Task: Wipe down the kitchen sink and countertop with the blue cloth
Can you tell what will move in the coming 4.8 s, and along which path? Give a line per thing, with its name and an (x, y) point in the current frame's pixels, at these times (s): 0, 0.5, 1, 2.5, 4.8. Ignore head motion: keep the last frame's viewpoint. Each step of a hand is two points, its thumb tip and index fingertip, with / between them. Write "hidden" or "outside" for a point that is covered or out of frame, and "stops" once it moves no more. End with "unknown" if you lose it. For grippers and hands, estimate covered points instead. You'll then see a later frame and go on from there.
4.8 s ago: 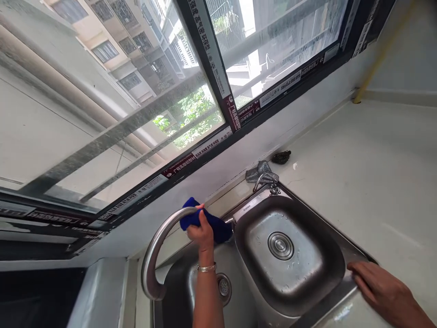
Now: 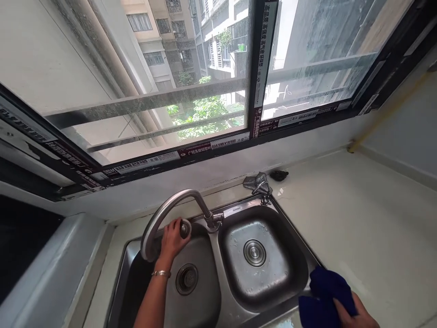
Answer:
blue cloth: (326, 297) (328, 309) (328, 313) (334, 313) hidden
round metal sink strainer: (184, 229) (174, 269) (182, 269) (191, 274) (187, 279)
left hand: (187, 234)/(180, 218) (177, 277)/(171, 261) (184, 267)/(185, 263) (194, 280)/(186, 268) unknown

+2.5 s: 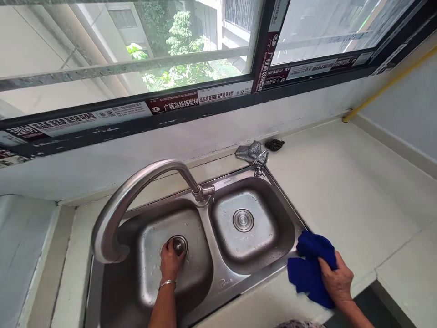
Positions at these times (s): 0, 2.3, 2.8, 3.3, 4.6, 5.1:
blue cloth: (311, 266) hidden (184, 176) (212, 169) hidden hidden

